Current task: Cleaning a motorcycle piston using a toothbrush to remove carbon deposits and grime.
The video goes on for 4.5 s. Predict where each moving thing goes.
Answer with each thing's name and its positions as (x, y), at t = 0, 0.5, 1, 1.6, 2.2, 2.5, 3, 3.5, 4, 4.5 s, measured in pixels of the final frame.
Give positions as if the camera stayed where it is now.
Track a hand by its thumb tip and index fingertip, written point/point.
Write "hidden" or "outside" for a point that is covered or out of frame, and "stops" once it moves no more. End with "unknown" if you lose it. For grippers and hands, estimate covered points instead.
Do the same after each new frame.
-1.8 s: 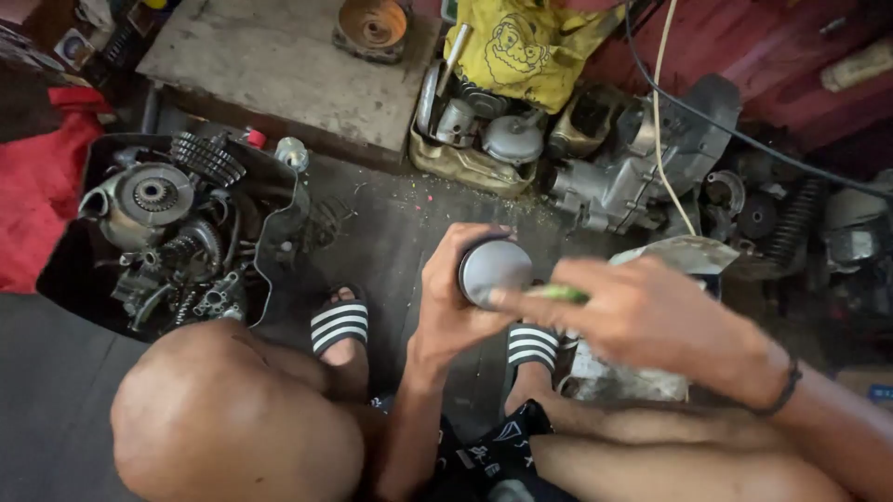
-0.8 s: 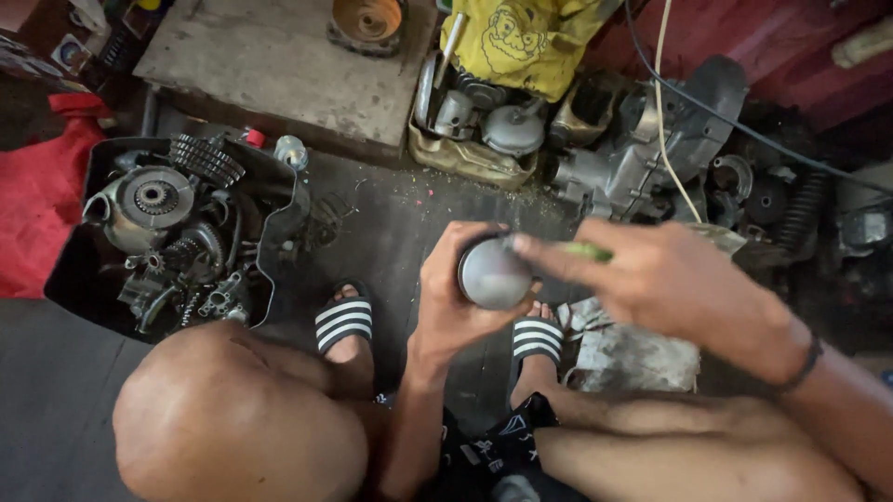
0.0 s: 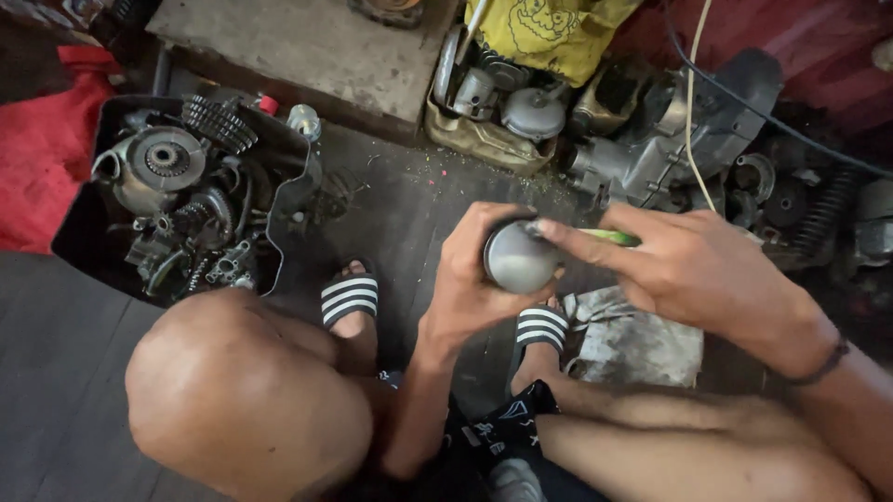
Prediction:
green and white toothbrush: (611, 237) (585, 271) (573, 285) (589, 270) (605, 236) (610, 244) (611, 240) (620, 234) (594, 259) (589, 272)
right hand: (630, 258)/(546, 221) (601, 279)/(519, 270) (591, 305)/(508, 281) (607, 292)/(523, 266) (623, 255)/(541, 219) (626, 265)/(541, 229) (621, 253)/(540, 228) (627, 262)/(542, 216) (610, 269)/(526, 240) (606, 300)/(516, 258)

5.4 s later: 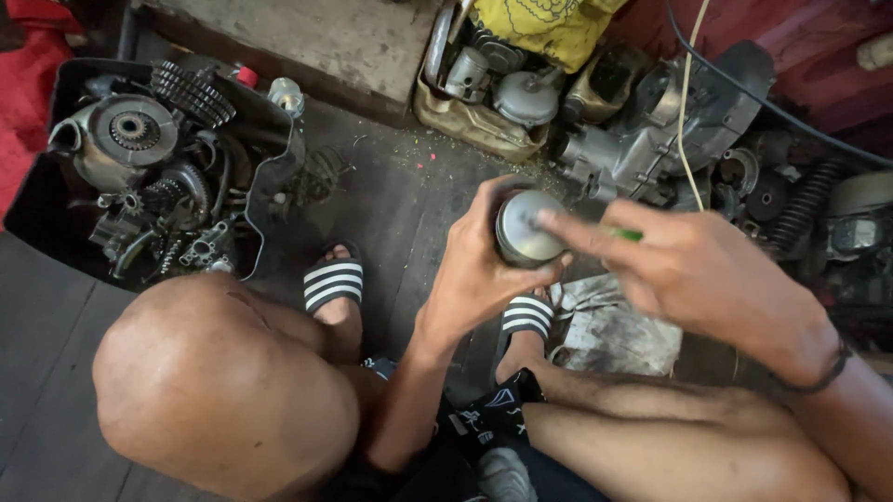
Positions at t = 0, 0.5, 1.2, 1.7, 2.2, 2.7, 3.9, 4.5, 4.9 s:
silver domed piston: (532, 227) (531, 223) (536, 211) (528, 215) (541, 227) (550, 228) (549, 234) (551, 236) (554, 245)
green and white toothbrush: (622, 233) (613, 242) (646, 219) (644, 225) (649, 216) hidden (626, 259) (644, 242) (645, 263)
left hand: (560, 267)/(527, 186) (556, 264)/(529, 182) (555, 253)/(530, 175) (556, 254)/(523, 189) (564, 265)/(542, 199) (565, 268)/(552, 200) (564, 281)/(551, 196) (582, 281)/(558, 192) (571, 290)/(564, 202)
right hand: (636, 260)/(544, 209) (626, 260)/(537, 219) (646, 244)/(565, 185) (641, 250)/(557, 199) (645, 243)/(563, 188) (656, 244)/(571, 186) (640, 290)/(544, 242) (648, 273)/(562, 226) (652, 294)/(560, 253)

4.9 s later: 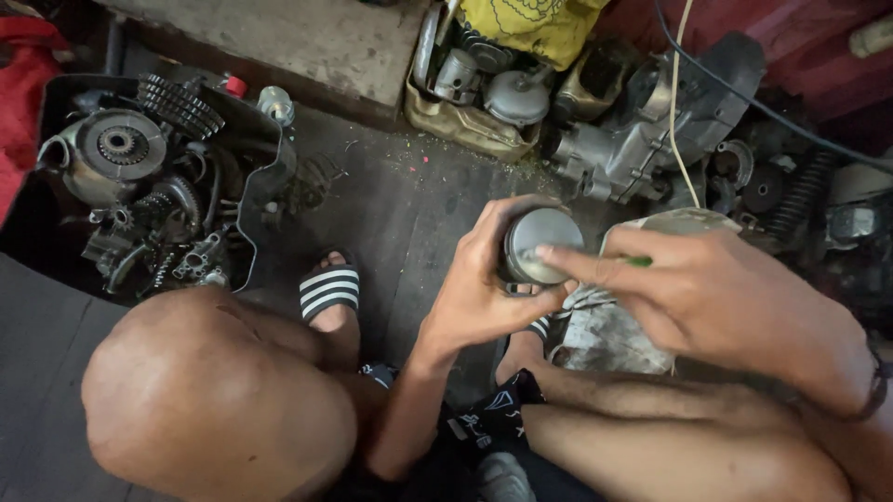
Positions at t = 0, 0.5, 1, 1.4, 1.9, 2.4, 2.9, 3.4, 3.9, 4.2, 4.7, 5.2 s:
silver domed piston: (543, 245) (547, 248) (549, 256) (550, 258) (552, 259) (555, 258) (555, 260) stops
green and white toothbrush: (633, 261) (649, 240) (641, 242) (639, 256) (634, 278) (632, 284) (632, 287) (632, 284) (643, 279) (646, 274) (630, 296) (643, 285)
left hand: (561, 291)/(551, 203) (566, 294)/(556, 206) (567, 300)/(560, 214) (569, 302)/(565, 219) (565, 304)/(566, 217) (567, 307)/(568, 217) (562, 314)/(568, 221) stops
right hand: (642, 292)/(548, 254) (647, 280)/(558, 218) (649, 278)/(558, 218) (648, 295)/(558, 242) (654, 317)/(546, 267) (646, 325)/(547, 274) (649, 330)/(548, 279) (645, 332)/(547, 278) (660, 320)/(560, 266) (657, 321)/(569, 254) (647, 327)/(548, 289) (658, 330)/(560, 276)

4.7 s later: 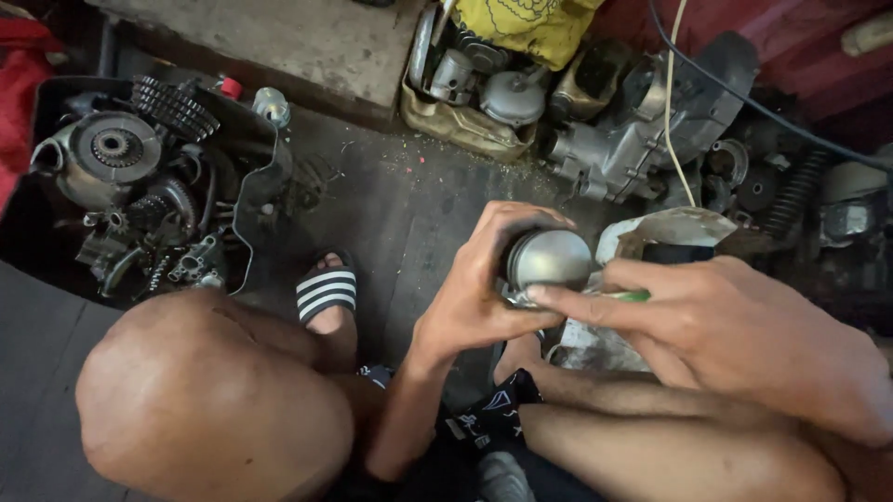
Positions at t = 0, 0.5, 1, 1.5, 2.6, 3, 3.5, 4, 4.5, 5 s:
silver domed piston: (550, 264) (550, 266) (551, 265) (539, 258) (510, 239) (516, 241) (528, 247) (541, 257) stops
green and white toothbrush: (625, 296) (638, 285) (630, 286) (621, 287) (645, 249) (620, 290) (628, 273) (638, 249) (640, 248) (638, 260)
left hand: (560, 312)/(553, 224) (560, 315)/(559, 224) (561, 312)/(559, 226) (554, 307)/(547, 219) (548, 283)/(510, 195) (557, 287)/(515, 196) (550, 293)/(530, 200) (563, 301)/(550, 215) stops
right hand: (643, 326)/(544, 289) (653, 329)/(555, 276) (648, 324)/(546, 279) (642, 321)/(536, 280) (658, 285)/(558, 240) (632, 327)/(534, 286) (642, 297)/(545, 260) (660, 283)/(560, 222) (652, 293)/(561, 220) (653, 292)/(554, 234)

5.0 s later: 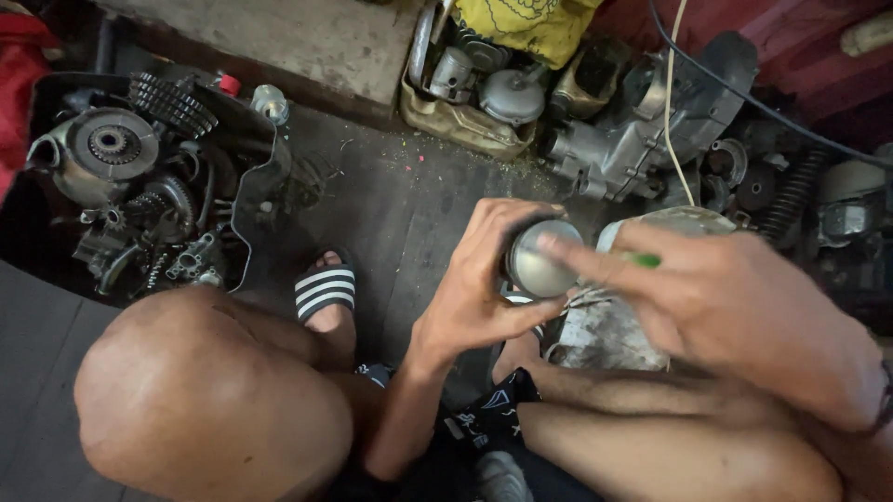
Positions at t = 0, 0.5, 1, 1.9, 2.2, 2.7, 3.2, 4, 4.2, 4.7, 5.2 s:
silver domed piston: (544, 259) (546, 264) (538, 265) (515, 260) (520, 260) (525, 255) (522, 262) (528, 265) (531, 263) (538, 268) (534, 271)
green and white toothbrush: (638, 259) (638, 267) (633, 281) (660, 261) (658, 281) (631, 292) (625, 294) (632, 271) (643, 241) (634, 265) (633, 266)
left hand: (562, 300)/(552, 217) (564, 307)/(556, 221) (561, 311)/(544, 222) (550, 305)/(523, 209) (557, 304)/(528, 209) (549, 302)/(538, 204) (554, 310)/(537, 203) (562, 301)/(539, 204) (571, 297)/(541, 200) (564, 302)/(554, 222) (563, 301)/(548, 227)
right hand: (652, 292)/(554, 233) (644, 291)/(557, 249) (645, 316)/(547, 267) (662, 292)/(564, 237) (670, 313)/(560, 265) (650, 328)/(543, 281) (641, 325)/(542, 279) (643, 314)/(552, 244) (657, 278)/(558, 210) (652, 316)/(560, 245) (656, 316)/(555, 239)

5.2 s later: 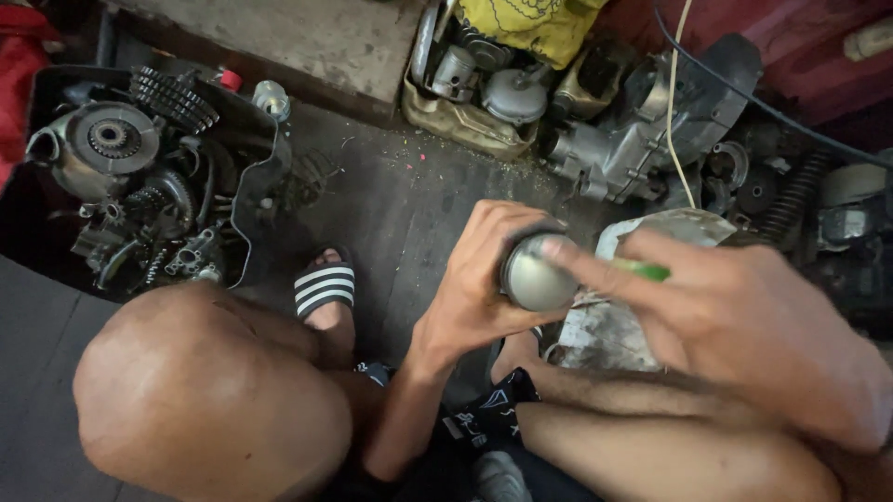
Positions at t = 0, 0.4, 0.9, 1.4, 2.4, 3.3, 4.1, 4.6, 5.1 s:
silver domed piston: (539, 272) (544, 273) (545, 272) (546, 273) (538, 272) (539, 268) (556, 285) (564, 295) (569, 296)
green and white toothbrush: (639, 269) (624, 298) (621, 304) (631, 293) (643, 262) (609, 296) (705, 226) (709, 196) (702, 204)
left hand: (567, 303)/(554, 228) (566, 306)/(559, 231) (566, 301)/(559, 228) (571, 305)/(559, 230) (562, 303)/(550, 225) (558, 299)/(555, 228) (571, 321)/(573, 244) (572, 333)/(578, 251) (574, 331)/(588, 255)
right hand: (660, 320)/(561, 241) (629, 344)/(544, 276) (609, 352)/(534, 280) (655, 332)/(554, 272) (664, 297)/(568, 233) (623, 332)/(526, 279) (635, 275)/(604, 243) (602, 272)/(640, 198) (602, 301)/(631, 241)

